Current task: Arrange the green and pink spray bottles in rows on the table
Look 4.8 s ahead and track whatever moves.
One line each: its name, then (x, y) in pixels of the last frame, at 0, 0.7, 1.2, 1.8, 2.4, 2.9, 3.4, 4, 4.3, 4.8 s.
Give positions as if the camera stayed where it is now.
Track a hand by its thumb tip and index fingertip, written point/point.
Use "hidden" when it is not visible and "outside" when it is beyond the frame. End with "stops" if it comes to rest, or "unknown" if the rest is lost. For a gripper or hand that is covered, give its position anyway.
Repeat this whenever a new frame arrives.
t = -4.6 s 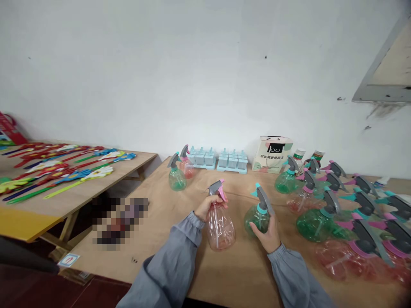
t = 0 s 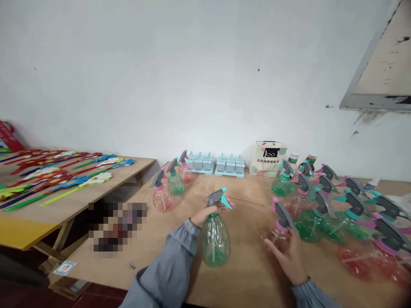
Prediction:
green spray bottle: (216, 234) (218, 228) (220, 227) (222, 225) (222, 226) (208, 222) (148, 219) (151, 215) stops
pink spray bottle: (279, 233) (256, 209) (257, 209) (257, 210) (257, 210) (257, 211) (256, 211) (256, 212) (243, 217) (236, 223)
left hand: (222, 211)/(229, 201) (221, 206)/(228, 203) (222, 205)/(226, 205) (221, 204)/(226, 201) (222, 205)/(227, 199) (210, 200)/(213, 196) (153, 198)/(149, 196) (139, 216)/(126, 200) (231, 225)/(217, 195) (242, 215)/(234, 195)
right hand: (268, 241)/(279, 228) (247, 214)/(258, 203) (248, 215)/(259, 203) (248, 216)/(259, 204) (248, 216)/(259, 204) (248, 216)/(259, 204) (248, 217)/(258, 205) (246, 219)/(257, 206) (241, 227)/(244, 210) (317, 222)/(344, 218)

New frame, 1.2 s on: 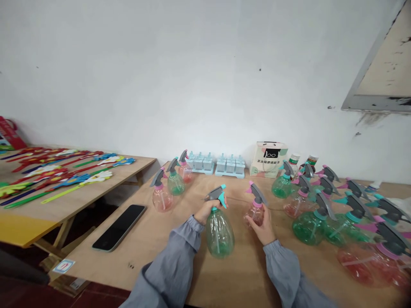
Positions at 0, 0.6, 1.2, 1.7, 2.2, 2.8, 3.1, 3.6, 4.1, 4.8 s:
green spray bottle: (219, 227) (221, 226) (221, 226) (207, 222) (147, 219) (150, 214) stops
pink spray bottle: (256, 210) (256, 210) (256, 210) (256, 211) (255, 212) (255, 212) (243, 218) (235, 223) (222, 224) (220, 226)
green spray bottle: (311, 223) (311, 223) (311, 223) (311, 223) (311, 223) (311, 223) (311, 223) (311, 223) (282, 217) (257, 215)
left hand: (221, 205)/(226, 205) (220, 204)/(225, 201) (221, 205)/(227, 199) (209, 200)/(212, 196) (152, 197)/(149, 195) (138, 215)/(125, 199) (230, 225)/(216, 195) (242, 215)/(234, 195) (225, 202)/(227, 195) (227, 205)/(231, 204)
right hand: (247, 216)/(259, 203) (248, 216)/(258, 204) (247, 216)/(259, 204) (248, 217)/(259, 204) (247, 217)/(258, 206) (245, 219)/(257, 206) (240, 227)/(244, 210) (317, 223)/(345, 220) (276, 215)/(286, 206) (253, 220)/(263, 206)

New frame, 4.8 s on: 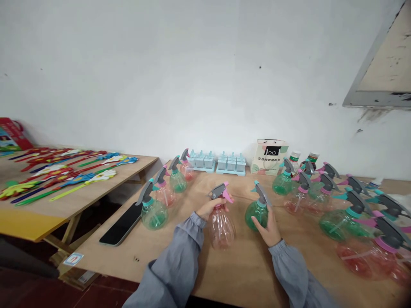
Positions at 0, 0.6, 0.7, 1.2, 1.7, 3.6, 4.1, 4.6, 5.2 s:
pink spray bottle: (221, 221) (223, 218) (223, 218) (222, 218) (222, 217) hidden (204, 166) stops
green spray bottle: (258, 211) (258, 211) (257, 211) (258, 211) (257, 211) (257, 214) (245, 214) (227, 214) (217, 210)
pink spray bottle: (297, 198) (297, 198) (297, 198) (297, 198) (297, 198) (297, 198) (297, 198) (297, 198) (272, 207)
left hand: (228, 201)/(231, 200) (227, 199)/(231, 195) (228, 199)/(232, 192) (226, 198)/(230, 187) (225, 198)/(227, 181) unknown
right hand: (253, 216)/(263, 202) (253, 216)/(262, 203) (254, 216)/(262, 203) (254, 217)/(263, 203) (254, 217)/(263, 203) (254, 218)/(261, 205) (244, 222)/(250, 204) (288, 197)/(313, 192) (263, 212)/(279, 201)

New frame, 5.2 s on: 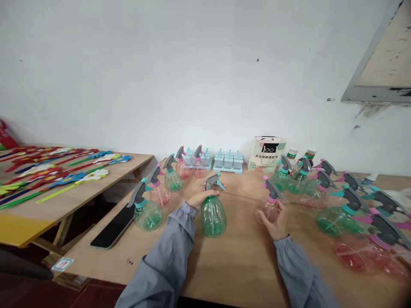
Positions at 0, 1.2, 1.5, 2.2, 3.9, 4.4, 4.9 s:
green spray bottle: (213, 210) (218, 214) (217, 216) (217, 215) (193, 176) stops
pink spray bottle: (269, 206) (259, 212) (259, 212) (259, 212) (256, 211) (232, 208) (224, 209)
left hand: (220, 192)/(223, 180) (220, 198)/(228, 188) (217, 196)/(224, 188) (219, 198)/(226, 185) (222, 187)/(203, 168) (236, 207)/(227, 184) (233, 205)/(229, 190)
right hand: (261, 211)/(276, 200) (254, 217)/(267, 203) (254, 217)/(267, 203) (253, 217)/(267, 203) (251, 218)/(263, 202) (266, 192)/(271, 182) (273, 171)/(286, 169)

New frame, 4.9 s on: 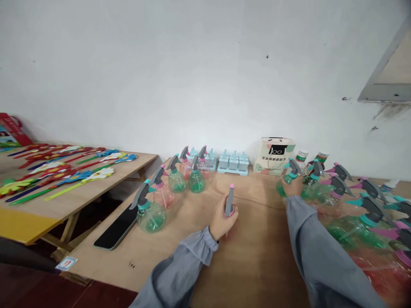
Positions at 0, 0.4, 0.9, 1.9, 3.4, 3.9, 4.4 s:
pink spray bottle: (229, 214) (222, 226) (227, 229) (227, 228) (195, 204) (188, 194) (191, 196)
green spray bottle: (288, 181) (278, 214) (273, 223) (274, 223) (273, 224) (274, 223) (270, 223)
left hand: (238, 210)/(234, 193) (229, 202)/(235, 191) (234, 205)/(236, 200) (230, 206)/(235, 202) (200, 189)/(199, 186) (193, 181)/(188, 174) (215, 200)/(197, 182)
right hand: (280, 174)/(294, 172) (272, 213)/(280, 203) (271, 225)/(277, 212) (270, 225)/(277, 213) (270, 224)/(277, 214) (270, 224)/(276, 214) (265, 226)/(275, 213)

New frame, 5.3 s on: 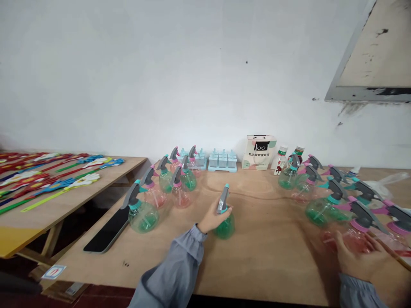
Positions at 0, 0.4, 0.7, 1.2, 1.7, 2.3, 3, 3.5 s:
green spray bottle: (224, 217) (215, 223) (216, 218) (217, 220) (219, 220) (220, 219) (218, 222) (173, 213)
pink spray bottle: (291, 221) (277, 218) (254, 198) stops
left hand: (233, 210)/(230, 192) (221, 203)/(227, 191) (220, 199)/(227, 189) (220, 201)/(227, 192) (222, 201)/(228, 194) (223, 201)/(227, 192) (224, 204)/(226, 199) (178, 197)/(176, 196)

